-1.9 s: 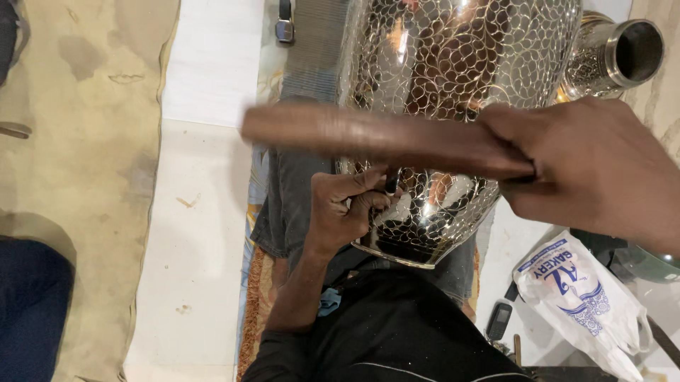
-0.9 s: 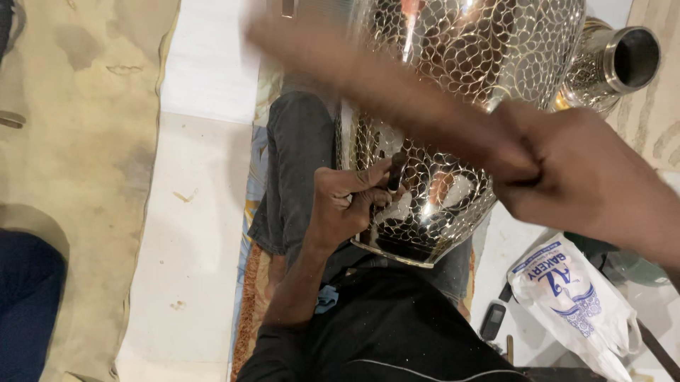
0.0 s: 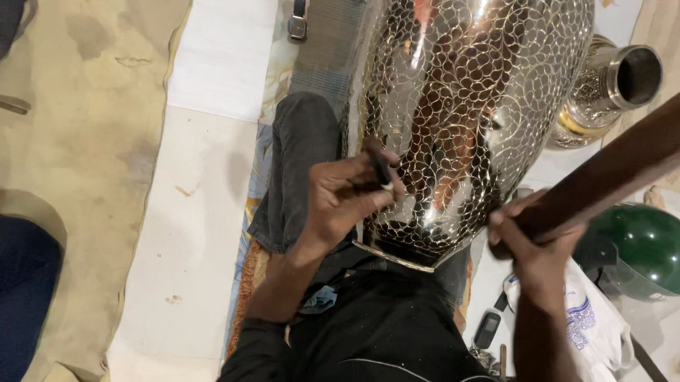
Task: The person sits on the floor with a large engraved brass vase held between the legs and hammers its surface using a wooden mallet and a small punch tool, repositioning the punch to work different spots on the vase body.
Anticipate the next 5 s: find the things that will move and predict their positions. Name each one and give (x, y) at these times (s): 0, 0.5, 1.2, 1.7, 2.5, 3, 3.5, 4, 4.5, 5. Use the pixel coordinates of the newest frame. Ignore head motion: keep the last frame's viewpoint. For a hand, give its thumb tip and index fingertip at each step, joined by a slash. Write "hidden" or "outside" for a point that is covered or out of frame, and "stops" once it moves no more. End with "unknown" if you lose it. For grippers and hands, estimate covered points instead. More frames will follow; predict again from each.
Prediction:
wooden mallet: (600, 175) (564, 235) (540, 208) (581, 202) (514, 188) (557, 182) (569, 187) (515, 184) (575, 192) (507, 186)
small metal punch: (381, 170) (464, 211) (463, 236) (465, 224) (459, 208) (463, 201) (460, 191) (456, 189) (465, 189) (452, 187)
left hand: (387, 189)/(394, 163) (423, 210)/(470, 198) (423, 233)/(469, 223) (421, 225)/(472, 209) (403, 212)/(471, 187) (407, 196)/(469, 183) (404, 188)/(460, 175) (408, 184)/(472, 170) (417, 187)/(470, 174) (411, 198)/(465, 176)
right hand: (498, 217)/(515, 220) (497, 268)/(513, 270) (500, 266)/(517, 260) (558, 251)/(572, 241) (548, 240)/(556, 224) (551, 240)/(564, 228) (545, 232)/(556, 221) (544, 237)/(551, 224) (535, 229)/(553, 220) (530, 225)/(539, 214)

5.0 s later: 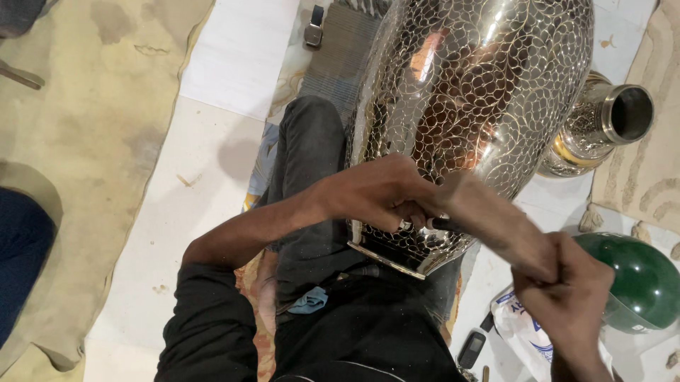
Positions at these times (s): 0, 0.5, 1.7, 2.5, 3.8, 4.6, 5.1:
wooden mallet: (497, 224) (501, 224) (509, 218) (554, 239) (611, 277) (471, 178) (465, 155)
small metal punch: (445, 224) (447, 225) (457, 227) (458, 225) (427, 175) (427, 195) (427, 179)
left hand: (407, 231)/(458, 214) (414, 223)/(458, 217) (409, 222)/(462, 213) (403, 220)/(458, 213) (419, 196)/(434, 162) (402, 194)/(436, 176) (395, 184)/(429, 165)
right hand: (517, 263)/(525, 254) (517, 263)/(530, 256) (509, 256)/(527, 265) (514, 260)/(529, 252) (519, 285)/(528, 253) (556, 236)/(562, 214) (556, 233)/(567, 202)

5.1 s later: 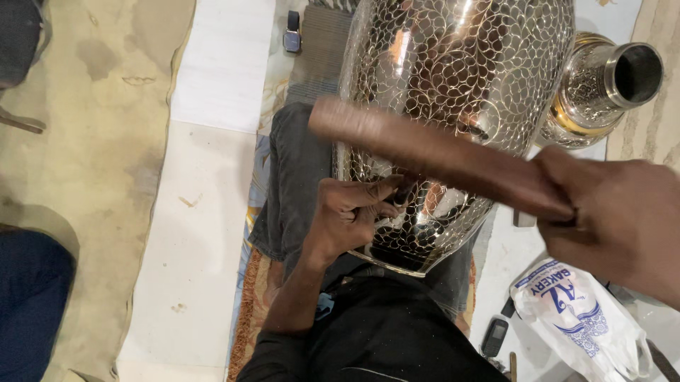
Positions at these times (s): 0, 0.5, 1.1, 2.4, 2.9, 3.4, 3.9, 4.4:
wooden mallet: (441, 157) (442, 136) (440, 151) (427, 144) (424, 83) (437, 77) (397, 147) (408, 130)
left hand: (373, 194)/(400, 175) (378, 191)/(402, 175) (374, 196)/(403, 180) (378, 188)/(390, 172) (377, 190)/(387, 174) stops
right hand: (540, 228)/(548, 195) (530, 224)/(541, 197) (527, 233)/(543, 204) (491, 225)/(486, 177) (491, 194)/(502, 168) (504, 203)/(516, 177) (499, 204)/(502, 178) (516, 211)/(526, 180)

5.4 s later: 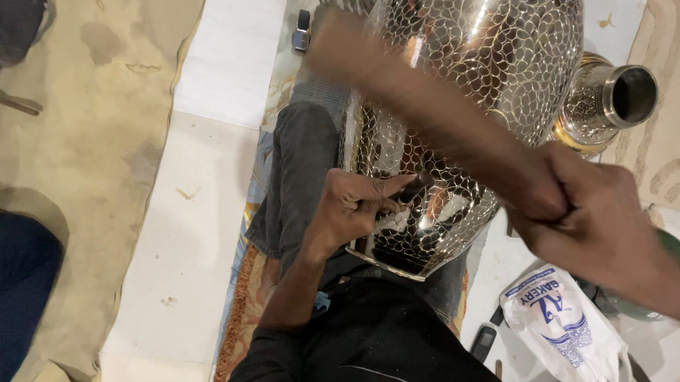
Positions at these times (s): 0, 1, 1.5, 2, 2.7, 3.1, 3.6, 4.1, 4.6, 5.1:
wooden mallet: (436, 115) (466, 152) (546, 249) (555, 209) (525, 153) (544, 159) (547, 95) (502, 137) (534, 105) (531, 131)
small metal punch: (412, 189) (354, 157) (265, 176) (531, 207) (528, 178) (517, 175) (504, 171) (507, 168) (510, 165) hidden
large engraved brass vase: (467, 95) (467, 95) (467, 130) (520, 115) (597, 48) stops
left hand: (382, 197)/(409, 178) (350, 160)/(371, 156) (288, 173)/(271, 157) (527, 221)/(548, 199) (499, 200)/(530, 158) (474, 188)/(506, 167) (481, 194)/(510, 153) (482, 193)/(508, 169) (486, 185)/(522, 147) (481, 180)/(521, 148)
right hand: (500, 211)/(517, 195) (516, 238)/(537, 220) (481, 258)/(487, 258) (509, 228)/(518, 226) (579, 210)/(589, 178) (638, 202)/(647, 179) (650, 193)/(656, 175) (611, 203)/(624, 181) (640, 189)/(659, 171) (628, 187)/(642, 159)

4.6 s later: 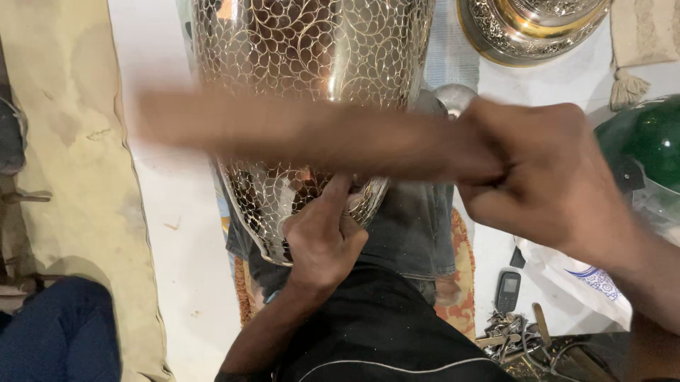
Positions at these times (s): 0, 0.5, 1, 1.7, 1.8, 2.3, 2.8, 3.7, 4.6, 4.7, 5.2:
wooden mallet: (319, 136) (334, 160) (332, 151) (335, 142) (333, 114) (326, 151) (313, 80) (302, 136) (319, 142) (343, 155) (460, 115)
small metal punch: (354, 186) hidden hidden hidden (365, 165) (356, 170) (346, 175) (346, 185) (355, 174) (356, 173) (361, 166)
left hand: (344, 210)/(347, 171) (338, 206)/(350, 170) (337, 205)/(345, 158) (347, 213)/(350, 154) (351, 213)/(348, 151) (332, 205)/(339, 157) (342, 213)/(338, 159) (325, 208)/(334, 162) (330, 217)/(338, 172) (331, 215)/(338, 167) (335, 198)/(352, 143)
right hand: (480, 187)/(487, 163) (471, 185)/(472, 150) (468, 177)/(476, 148) (463, 178)/(467, 149) (462, 162)/(466, 125) (465, 179)/(469, 145) (454, 163)/(456, 128) (454, 176)/(455, 137) (462, 178)/(460, 143) (473, 188)/(468, 157) (410, 182)/(421, 181)

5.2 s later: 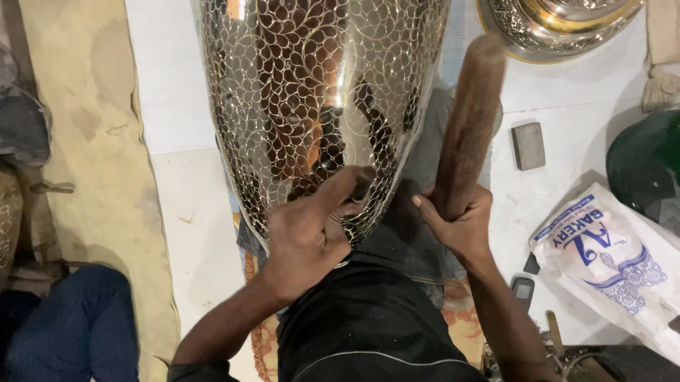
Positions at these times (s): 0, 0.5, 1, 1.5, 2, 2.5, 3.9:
wooden mallet: (469, 127) (552, 69) (394, 145) (390, 138) (432, 123) (439, 153) (363, 98)
small metal punch: (361, 185) (381, 180) (381, 176) (382, 172) (384, 172) (366, 167) (351, 180)
left hand: (335, 215)/(351, 162) (337, 211)/(367, 164) (338, 213)/(369, 151) (342, 215)/(369, 154) (335, 216)/(367, 162) (329, 196)/(360, 162) (314, 213)/(339, 164)
right hand: (415, 195)/(427, 194) (460, 180)/(474, 180) (461, 180)/(462, 155) (466, 180)/(463, 151) (465, 189)/(474, 166) (403, 200)/(416, 192) (448, 190)/(441, 164)

